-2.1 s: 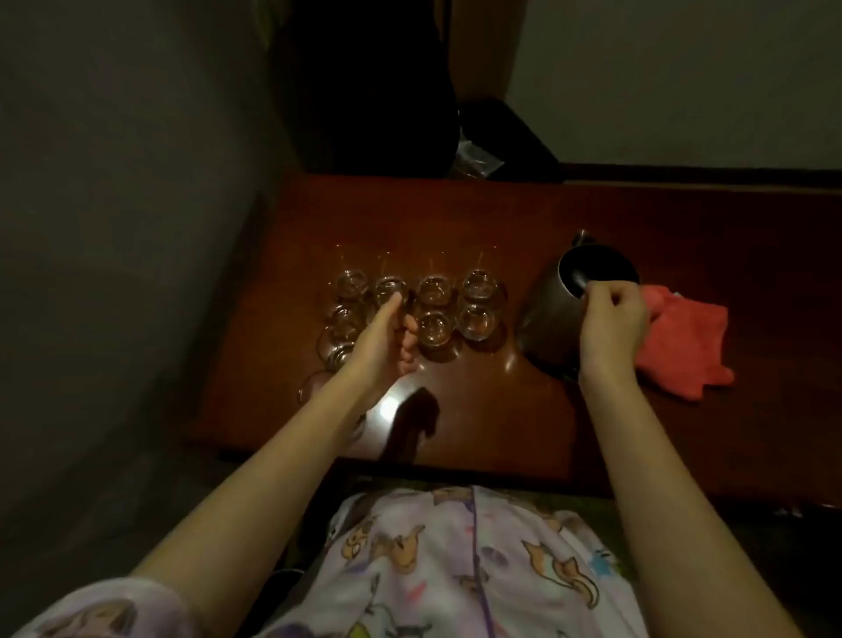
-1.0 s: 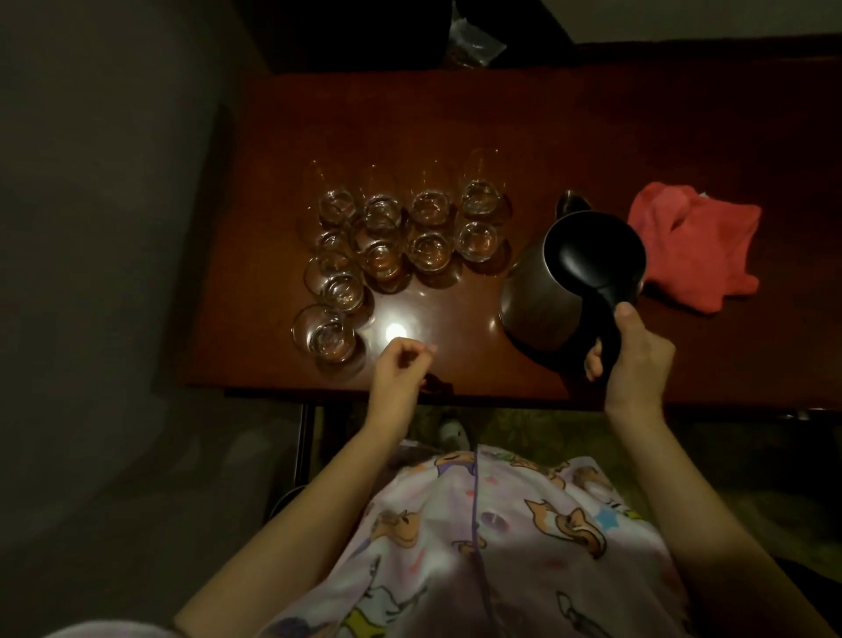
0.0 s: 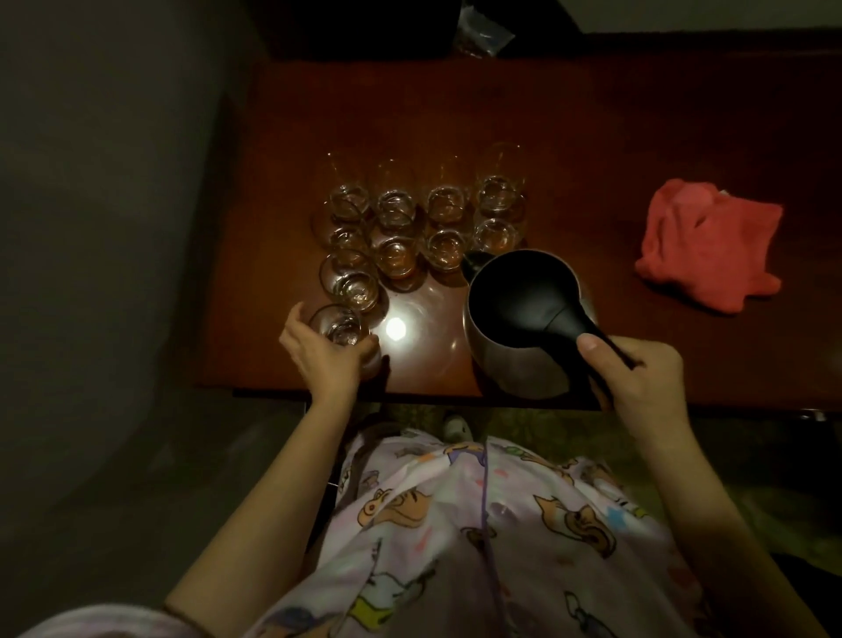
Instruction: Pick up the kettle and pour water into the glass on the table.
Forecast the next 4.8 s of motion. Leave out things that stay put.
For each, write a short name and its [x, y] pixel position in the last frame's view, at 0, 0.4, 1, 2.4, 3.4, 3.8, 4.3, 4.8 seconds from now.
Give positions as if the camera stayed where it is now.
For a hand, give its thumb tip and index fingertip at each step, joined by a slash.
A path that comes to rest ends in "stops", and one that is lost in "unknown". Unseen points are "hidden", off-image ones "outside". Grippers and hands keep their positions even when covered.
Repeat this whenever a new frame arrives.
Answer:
steel kettle with black lid: [529, 320] [521, 329] [531, 354] [541, 377] [544, 378] stops
clear drinking glass: [339, 332] [388, 334] [419, 325] [429, 340] [431, 340] stops
left hand: [372, 339]/[306, 304] [416, 357]/[373, 307] [441, 359]/[418, 294] [448, 376]/[429, 309] [452, 377]/[429, 310] stops
right hand: [583, 334]/[600, 388] [582, 338]/[595, 381] [584, 347]/[609, 385] [593, 381]/[620, 415] [596, 386]/[624, 416] [597, 390]/[622, 415] [601, 391]/[627, 415] [602, 396]/[642, 441]

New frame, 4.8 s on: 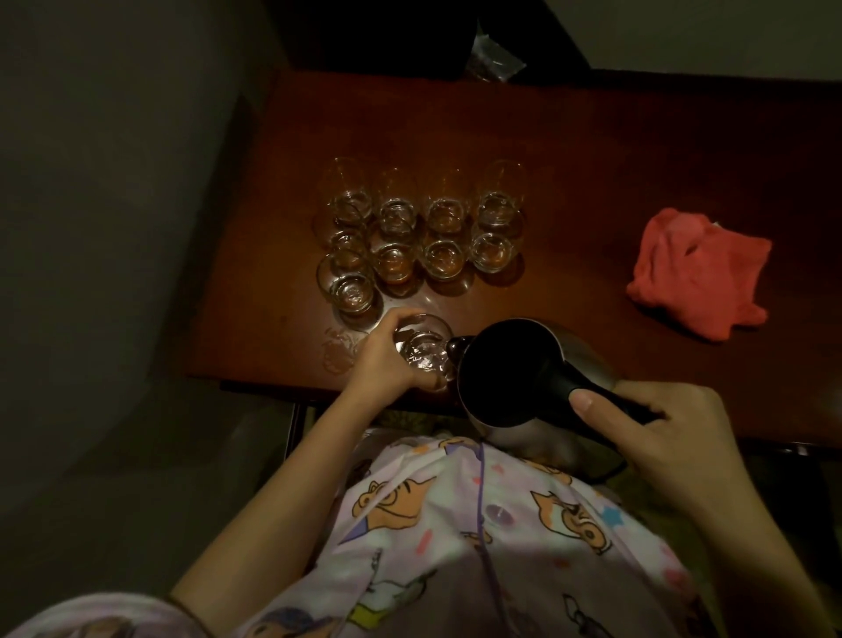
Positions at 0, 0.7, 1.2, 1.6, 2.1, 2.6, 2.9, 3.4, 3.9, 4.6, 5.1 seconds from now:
steel kettle with black lid: [530, 388] [529, 390] [529, 392] [528, 392] [526, 394] [524, 397] [524, 398] [487, 373] [466, 339] [468, 324] [494, 343]
clear drinking glass: [425, 346] [421, 347] [420, 347] [420, 347] [418, 348] [417, 351] [416, 350] [371, 356] [320, 340] stops
left hand: [442, 383]/[424, 317] [440, 384]/[423, 316] [438, 386]/[423, 318] [441, 387]/[422, 319] [438, 387]/[420, 321] [437, 390]/[419, 323] [436, 389]/[417, 321] [401, 385]/[371, 322] [357, 364]/[317, 315] [375, 297]/[328, 251] [376, 308]/[342, 255]
right hand: [579, 403]/[617, 452] [575, 408]/[619, 454] [573, 406]/[614, 455] [570, 407]/[614, 456] [569, 410]/[613, 459] [567, 413]/[612, 463] [572, 416]/[605, 466] [549, 385]/[556, 427] [527, 347]/[539, 403] [516, 334]/[544, 390] [541, 353]/[564, 410]

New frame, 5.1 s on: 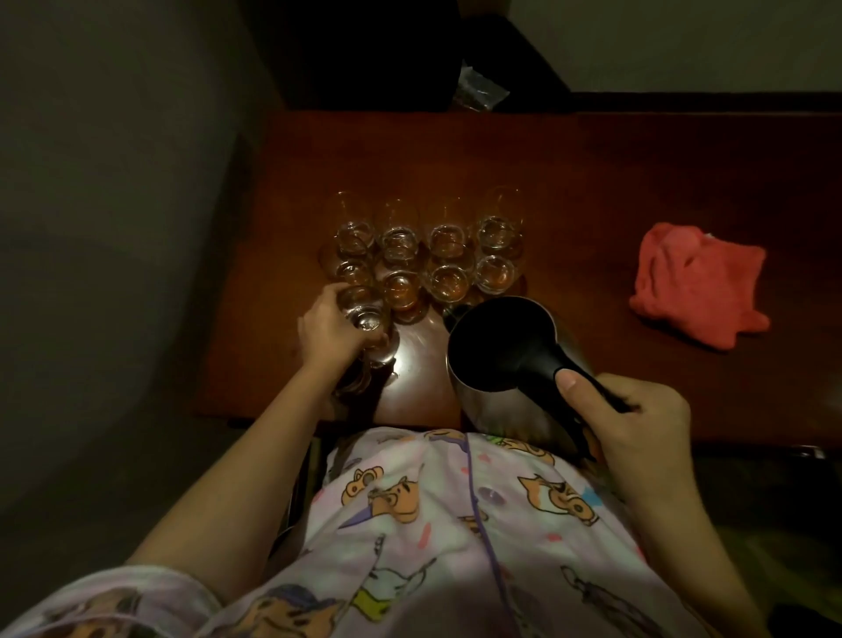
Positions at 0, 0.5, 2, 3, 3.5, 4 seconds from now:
steel kettle with black lid: [513, 367] [525, 378] [538, 385] stops
clear drinking glass: [364, 314] [412, 332] [439, 345] stops
left hand: [385, 336]/[349, 285] [432, 360]/[404, 299] [451, 376]/[439, 314] stops
right hand: [562, 376]/[588, 430] [573, 388]/[604, 438] [580, 392]/[599, 428] [574, 387]/[593, 418] [565, 385]/[600, 416] [570, 389]/[592, 414]

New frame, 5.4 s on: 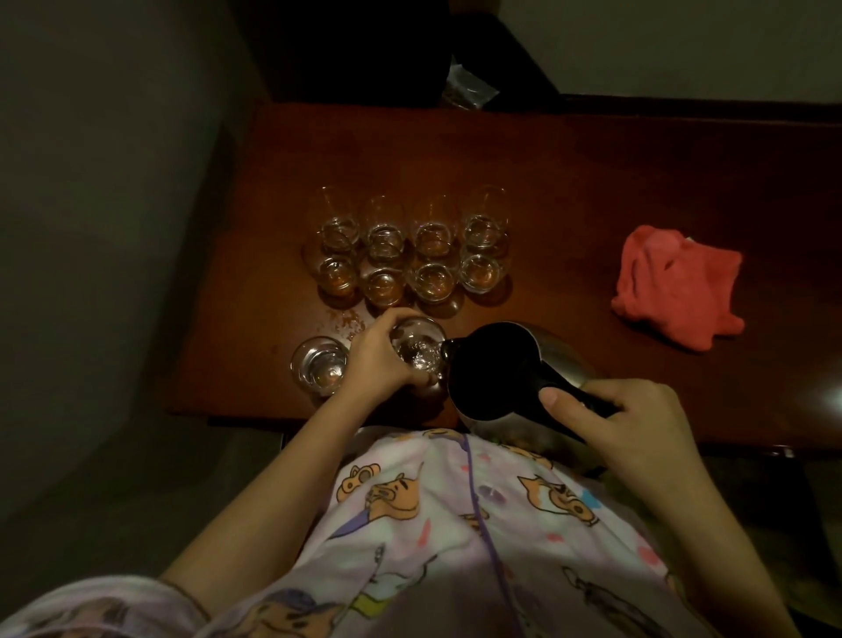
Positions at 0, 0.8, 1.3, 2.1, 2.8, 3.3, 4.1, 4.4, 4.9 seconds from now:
steel kettle with black lid: [516, 388] [518, 385] [515, 383] [515, 389] [519, 388] [517, 388] [499, 349] [494, 325] [500, 313]
clear drinking glass: [418, 347] [420, 345] [417, 344] [418, 346] [420, 346] [418, 347] [382, 314] [372, 310] [335, 301]
left hand: [430, 379]/[421, 317] [432, 377]/[423, 314] [429, 376]/[419, 314] [430, 380]/[420, 318] [432, 380]/[422, 316] [432, 381]/[422, 319] [404, 346]/[377, 285] [392, 342]/[366, 281] [357, 325]/[321, 276]
right hand: [541, 396]/[587, 442] [545, 391]/[581, 432] [538, 393]/[579, 431] [529, 393]/[580, 439] [540, 395]/[584, 439] [534, 390]/[588, 434] [549, 351]/[569, 402] [541, 322]/[567, 374] [547, 306]/[581, 354]

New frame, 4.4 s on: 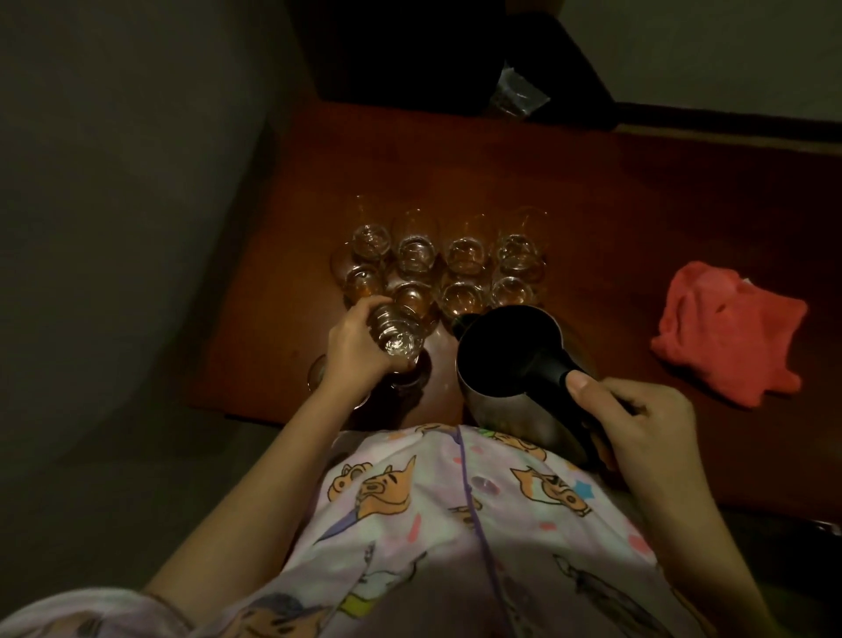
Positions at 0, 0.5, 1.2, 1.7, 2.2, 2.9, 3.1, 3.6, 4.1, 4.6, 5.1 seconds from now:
steel kettle with black lid: [521, 372] [530, 361] [532, 362] [538, 371] [536, 401] [573, 470] [575, 481] [578, 483] [568, 489] [565, 492] [578, 497]
clear drinking glass: [395, 333] [359, 319] [349, 327] stops
clear drinking glass: [360, 278] [360, 278] [360, 278] [357, 271] [353, 255] [436, 381] [446, 390] [460, 395] [457, 396] [453, 400] [463, 400]
left hand: [412, 365]/[392, 299] [379, 343]/[348, 289] [378, 283]/[333, 257] [379, 293]/[340, 249] [384, 283]/[332, 224] [460, 425]/[429, 353] [470, 431]/[441, 363] [482, 439]/[457, 365] [476, 442]/[451, 369] [472, 446]/[449, 372] [482, 446]/[458, 373]
right hand: [574, 380]/[596, 435] [583, 363]/[614, 417] [583, 361]/[626, 413] [589, 373]/[626, 422] [594, 405]/[642, 462] [643, 505]/[664, 550] [648, 516]/[664, 552] [637, 515]/[666, 544] [623, 522]/[668, 556] [623, 532]/[654, 560] [631, 530]/[678, 576]

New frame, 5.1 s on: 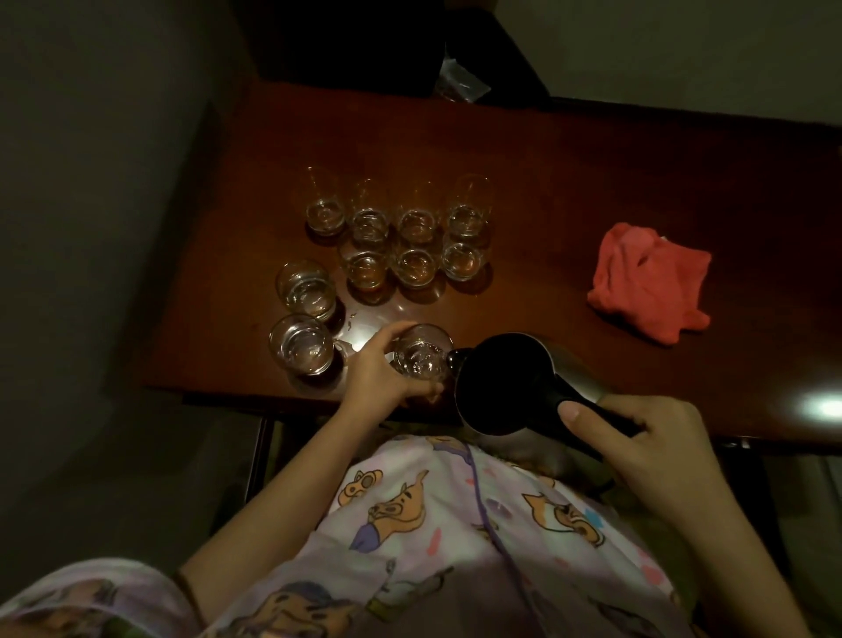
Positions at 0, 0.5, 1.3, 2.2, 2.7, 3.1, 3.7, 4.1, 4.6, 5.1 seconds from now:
steel kettle with black lid: [522, 400] [526, 408] [534, 419] [558, 409] [532, 384] [487, 340] [421, 285] [416, 281] [412, 276] [420, 272]
clear drinking glass: [422, 355] [424, 360] [430, 369] [450, 358] [429, 337] [383, 290] [293, 200] [296, 223] [313, 238] [316, 244]
left hand: [442, 389]/[416, 326] [444, 395]/[418, 331] [451, 407]/[424, 340] [467, 394]/[446, 331] [449, 370]/[424, 310] [403, 323]/[372, 260] [320, 224]/[276, 168] [322, 242]/[277, 198] [332, 259]/[301, 218] [328, 205]/[291, 182]
right hand: [565, 412]/[607, 453] [568, 421]/[616, 472] [567, 433]/[611, 479] [599, 426]/[636, 472] [587, 395]/[612, 451] [541, 341]/[573, 395] [469, 270]/[504, 321] [454, 267]/[487, 315] stops

